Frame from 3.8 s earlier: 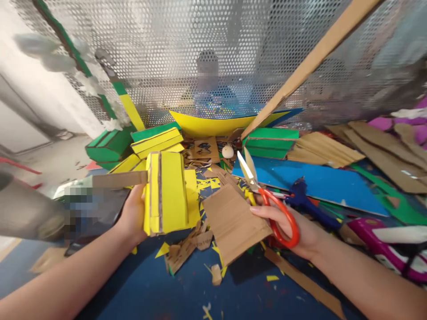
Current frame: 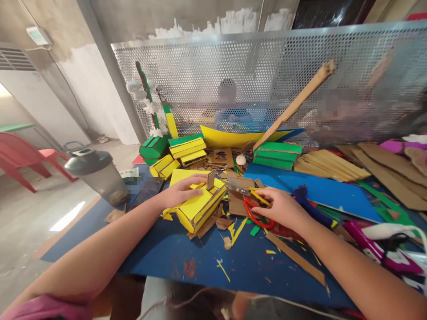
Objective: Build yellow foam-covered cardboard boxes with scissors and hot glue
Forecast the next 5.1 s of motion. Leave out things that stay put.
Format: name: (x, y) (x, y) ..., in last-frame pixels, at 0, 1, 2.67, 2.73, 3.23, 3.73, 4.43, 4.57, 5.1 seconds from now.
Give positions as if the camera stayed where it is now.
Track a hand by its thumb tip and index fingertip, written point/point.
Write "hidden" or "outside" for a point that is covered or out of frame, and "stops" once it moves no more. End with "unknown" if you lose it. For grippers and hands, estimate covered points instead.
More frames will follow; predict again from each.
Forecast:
large yellow foam sheet: (237, 138) (237, 138) (227, 139) (227, 139) (238, 127) (227, 100) (188, 12) (206, 45) (231, 85)
left hand: (204, 193)/(209, 184) (198, 189)/(201, 184) (203, 183)/(205, 179) (203, 183)/(205, 179) (203, 183)/(206, 179) (202, 184)/(204, 179) (205, 177)/(204, 172) (204, 177)/(204, 173) (203, 180)/(205, 175)
right hand: (252, 207)/(251, 197) (250, 209)/(248, 197) (238, 144)/(235, 138) (237, 139)/(234, 133) (247, 99)/(246, 102) unknown

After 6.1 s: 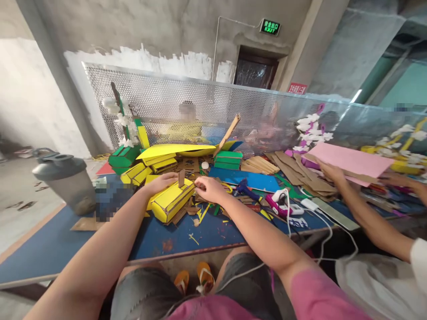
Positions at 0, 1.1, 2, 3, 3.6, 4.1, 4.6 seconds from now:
yellow foam-covered box with cardboard tab: (172, 200) (174, 201) (174, 188) hidden (174, 193) stops
green box with long cardboard stick: (228, 160) (228, 160) (230, 154) (211, 195) (212, 201) (215, 202) (218, 188)
left hand: (181, 180)/(180, 179) (185, 179)/(187, 179) (167, 168)/(164, 171) unknown
right hand: (194, 191)/(195, 188) (193, 186)/(194, 185) (224, 137)/(225, 138) (224, 161)/(218, 159) (234, 175)/(229, 178) (237, 177)/(229, 182) (254, 155)/(242, 163)

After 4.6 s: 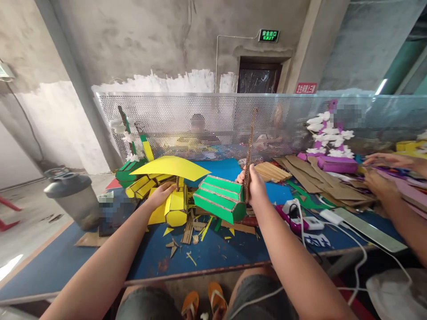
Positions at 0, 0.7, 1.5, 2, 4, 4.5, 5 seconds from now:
large yellow foam sheet: (171, 167) (171, 167) (171, 167) (171, 167) (185, 141) (179, 153) (187, 170)
green box with long cardboard stick: (220, 199) (216, 206) (235, 184) (242, 175) (192, 176) stops
right hand: (252, 162)/(242, 171) (227, 186)/(225, 179) unknown

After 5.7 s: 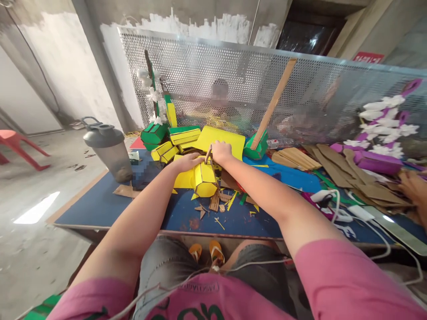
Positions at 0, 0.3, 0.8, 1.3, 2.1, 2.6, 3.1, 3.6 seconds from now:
large yellow foam sheet: (221, 142) (219, 135) (217, 105) (199, 97) (237, 111) (229, 80) (225, 91) (222, 101)
green box with long cardboard stick: (256, 148) (256, 148) (256, 148) (256, 148) (256, 148) (256, 148) (256, 148) (265, 154)
blue foam sheet: hidden hidden (241, 127) (231, 144) (224, 117) (226, 140) (219, 135) (213, 130)
left hand: (206, 158)/(204, 161) (206, 158)/(203, 160) (206, 158)/(204, 161) (215, 147)/(204, 127) (220, 124)/(223, 104) (210, 96)/(220, 102) unknown
right hand: (215, 152)/(214, 150) (222, 143)/(222, 140) (227, 102)/(230, 101) (213, 102)/(211, 97) (234, 114)/(231, 105) (229, 143)/(216, 130) (222, 155)/(215, 137) (254, 151)/(266, 142)

